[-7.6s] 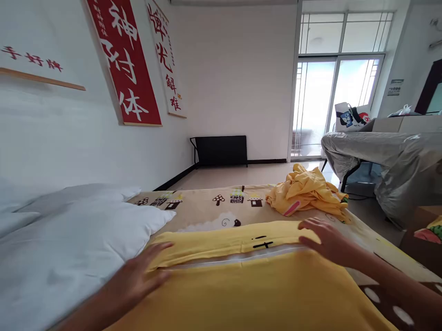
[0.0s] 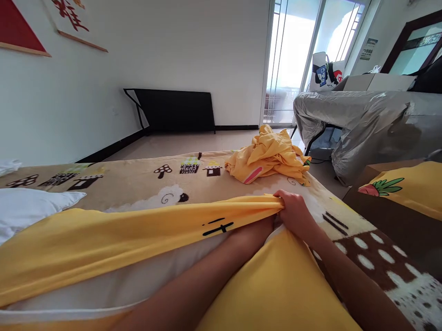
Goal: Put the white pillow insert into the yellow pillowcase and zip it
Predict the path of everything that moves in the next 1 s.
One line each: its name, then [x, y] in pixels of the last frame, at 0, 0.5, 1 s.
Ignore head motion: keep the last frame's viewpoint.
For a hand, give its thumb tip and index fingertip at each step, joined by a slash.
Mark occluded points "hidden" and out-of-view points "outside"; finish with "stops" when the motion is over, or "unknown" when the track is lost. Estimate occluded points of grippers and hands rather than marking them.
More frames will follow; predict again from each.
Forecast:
right hand: [284, 209]/[271, 202] [279, 209]/[270, 212] [279, 209]/[269, 210]

